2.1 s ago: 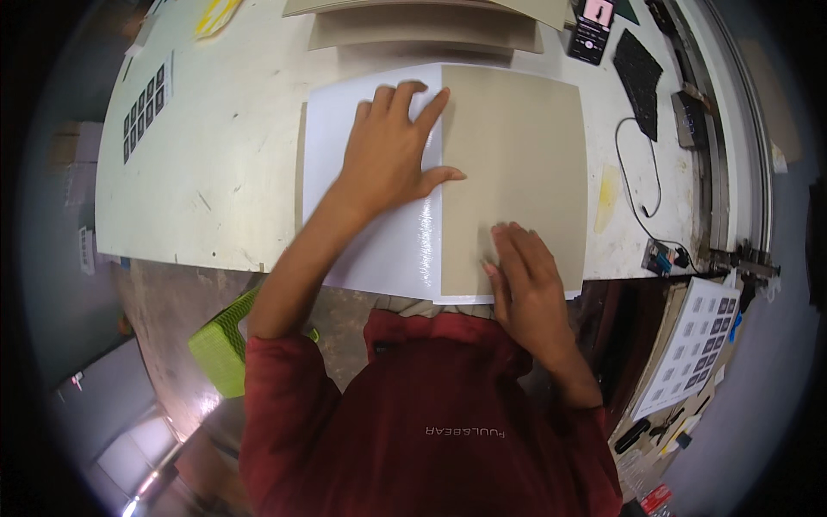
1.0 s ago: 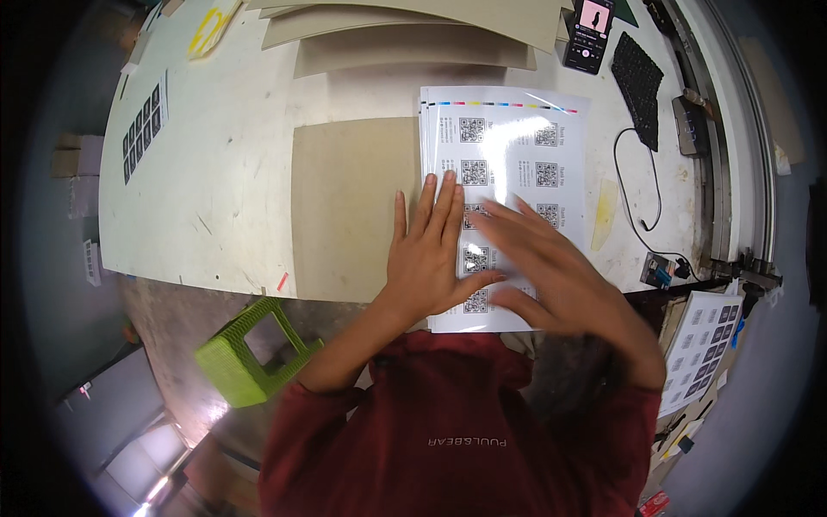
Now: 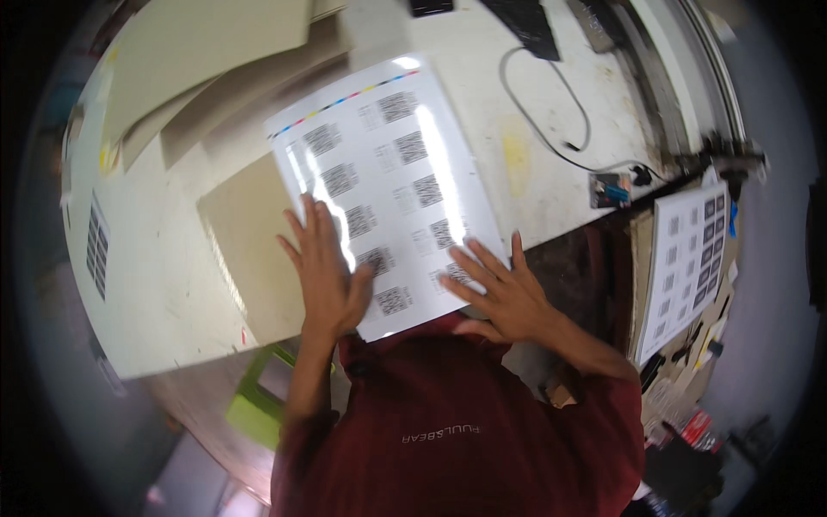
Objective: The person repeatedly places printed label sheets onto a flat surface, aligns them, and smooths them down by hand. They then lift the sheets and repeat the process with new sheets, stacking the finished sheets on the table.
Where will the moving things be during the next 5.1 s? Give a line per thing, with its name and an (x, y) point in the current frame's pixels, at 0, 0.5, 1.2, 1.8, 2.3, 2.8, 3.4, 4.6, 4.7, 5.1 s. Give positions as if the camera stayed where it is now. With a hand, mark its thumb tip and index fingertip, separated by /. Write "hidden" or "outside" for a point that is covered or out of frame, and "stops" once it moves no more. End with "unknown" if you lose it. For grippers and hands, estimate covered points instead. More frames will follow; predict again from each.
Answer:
glossy printed QR label sheet: (689, 265) (669, 254) (775, 287) (765, 81) (697, 27) hidden (332, 250) (260, 269) stops
tan cardboard sheet: (200, 52) (200, 52) (200, 52) (200, 52) (200, 52) (200, 52) (200, 52) outside outside (436, 171)
left hand: (375, 255)/(318, 204) (277, 270)/(264, 250) (527, 222)/(519, 179) (679, 42)/(667, 29) outside unknown
right hand: (462, 318)/(455, 258) (689, 306)/(680, 329) (748, 352)/(748, 355) (774, 127)/(770, 126) (755, 140)/(767, 145) (748, 125)/(763, 110) (382, 91)/(366, 61) (675, 27)/outside (719, 132)/(736, 99) (541, 238)/(550, 202)

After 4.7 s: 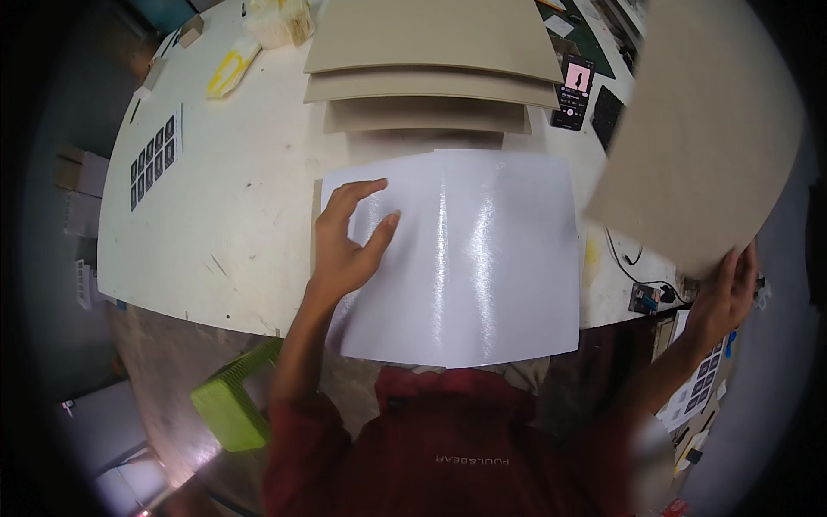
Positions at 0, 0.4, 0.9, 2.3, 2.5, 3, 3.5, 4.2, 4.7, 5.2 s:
glossy printed QR label sheet: (450, 255) (450, 255) (450, 255) (450, 255) (450, 255) (450, 255) (457, 271) (504, 259) (502, 268) (502, 268)
glossy printed QR label sheet: (698, 377) (698, 377) (698, 377) (698, 377) (698, 377) (698, 377) (698, 377) (698, 377) (698, 377) (679, 380)
tan cardboard sheet: (704, 136) (543, 249) (521, 256) (513, 254) (513, 254) (513, 254) (513, 254) hidden hidden hidden
left hand: (395, 217)/(388, 183) (449, 210)/(440, 179) (456, 215)/(450, 181) (461, 253)/(447, 180) (457, 295)/(448, 206) (378, 358)/(308, 346) (480, 347)/(434, 261) (499, 318)/(466, 252) (488, 312)/(461, 247) (396, 281)/(377, 244)
right hand: (733, 256)/(747, 236) (601, 320)/(612, 296) (581, 313)/(590, 290) (561, 323)/(574, 301) (507, 330)/(512, 302) (505, 335)/(509, 308) (529, 336)/(520, 315) (473, 256)/(481, 202) (520, 312)/(543, 256) (680, 410)/(675, 429)

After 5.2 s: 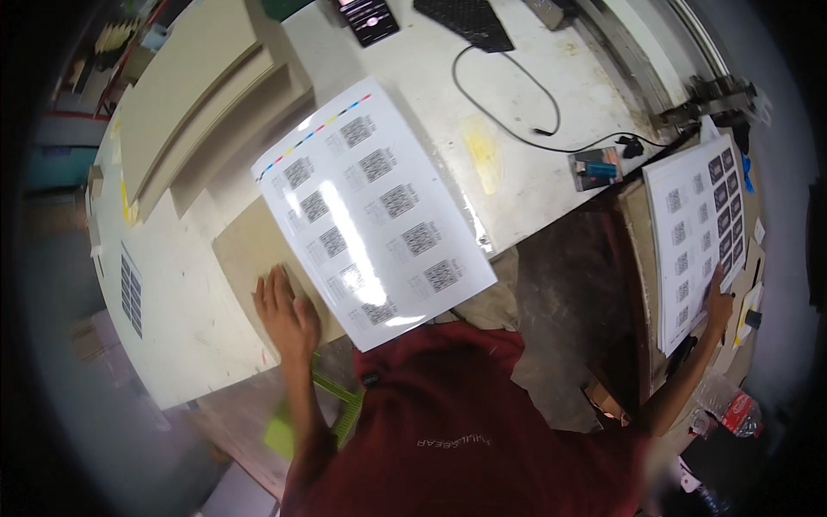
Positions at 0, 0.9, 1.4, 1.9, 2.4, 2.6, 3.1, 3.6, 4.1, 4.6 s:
glossy printed QR label sheet: (698, 235) hidden outside outside outside (200, 71) (295, 264) (283, 266) (247, 298) (247, 298)
tan cardboard sheet: (181, 90) (181, 90) (181, 90) (181, 90) (181, 90) (181, 90) (181, 90) (181, 90) (172, 86) (411, 191)
left hand: (295, 294)/(273, 269) (609, 123)/(631, 86) outside outside unknown
right hand: (714, 270)/(718, 291) (809, 232)/(811, 230) (730, 30)/(724, 41) (696, 75)/(713, 62) unknown

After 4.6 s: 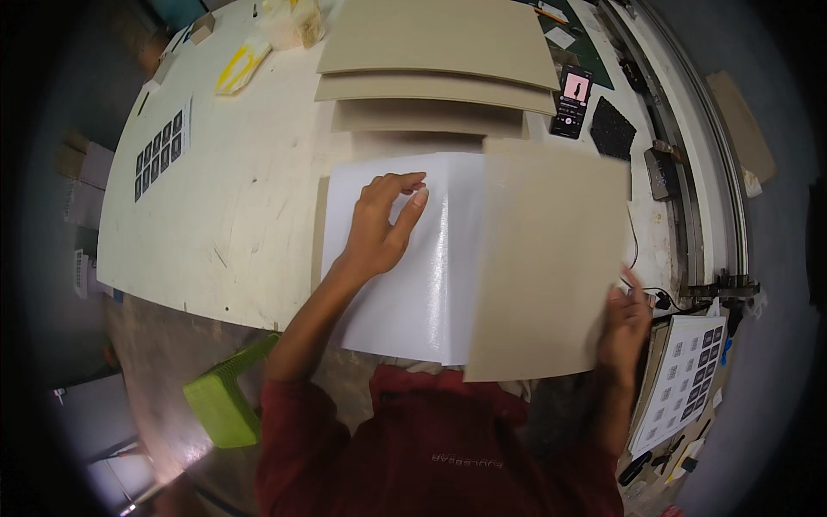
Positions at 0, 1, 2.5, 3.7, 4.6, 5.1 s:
glossy printed QR label sheet: (448, 258) (448, 258) (497, 282) (487, 258) stops
glossy printed QR label sheet: (684, 377) (684, 377) (684, 377) (684, 377) (674, 379) (797, 333)
tan cardboard sheet: (549, 258) (514, 256) (541, 233) hidden hidden hidden
left hand: (423, 202)/(424, 180) (454, 219)/(450, 189) (492, 335)/(455, 249) (492, 318)/(467, 246) (524, 223)/(545, 195) (695, 243)/(703, 225)
right hand: (619, 285)/(626, 263) (574, 268)/(577, 249) (553, 300)/(550, 274) (509, 335)/(525, 281) (695, 429)/(694, 441) (780, 364)/(781, 366)

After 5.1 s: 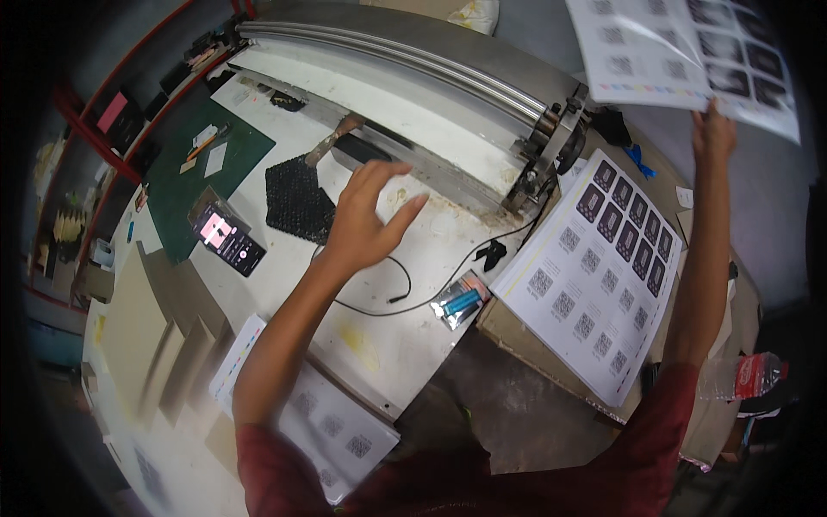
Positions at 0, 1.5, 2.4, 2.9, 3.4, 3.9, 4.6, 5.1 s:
glossy printed QR label sheet: (685, 45) (94, 443) (267, 448) stops
tan cardboard sheet: (129, 330) (129, 330) (129, 330) (133, 344) (142, 301) (405, 319) (307, 386) (291, 408)
right hand: (705, 96)/(708, 94) (397, 280)/(347, 234) (255, 358)/(233, 349) (157, 366)/(128, 348) (143, 315)/(127, 301) (474, 332)/(482, 296) (328, 370)/(326, 334) (327, 364)/(319, 333)

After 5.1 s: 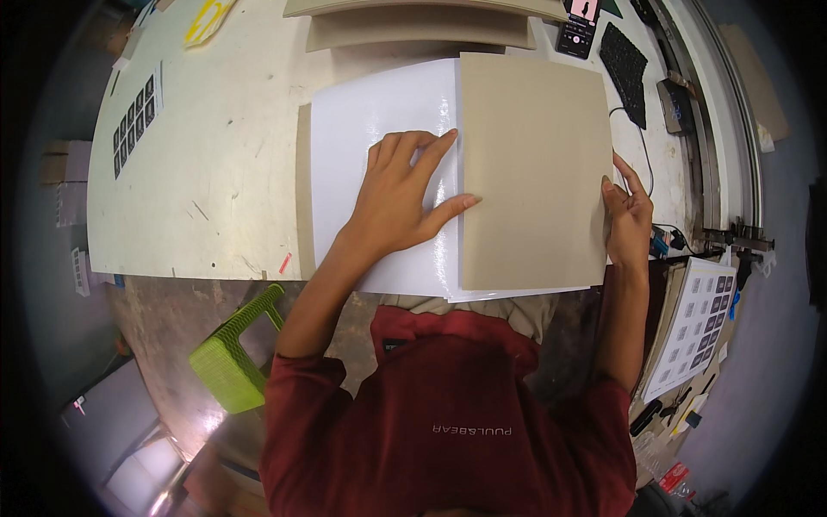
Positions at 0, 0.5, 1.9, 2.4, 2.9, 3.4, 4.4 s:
glossy printed QR label sheet: (448, 181) (448, 181) (448, 181) (448, 181) (524, 179) (515, 175) (515, 183)
left hand: (467, 200)/(453, 137) (465, 186)/(454, 135) (473, 200)/(451, 138) (387, 297)/(353, 259) (510, 273)/(477, 181) (513, 266)/(475, 180) (467, 237)/(456, 170)
right hand: (603, 181)/(610, 157) (597, 179)/(600, 154) (597, 188)/(613, 166) (516, 245)/(530, 202) (614, 222)/(616, 184) (474, 137)/(483, 84) (689, 345)/(697, 362)

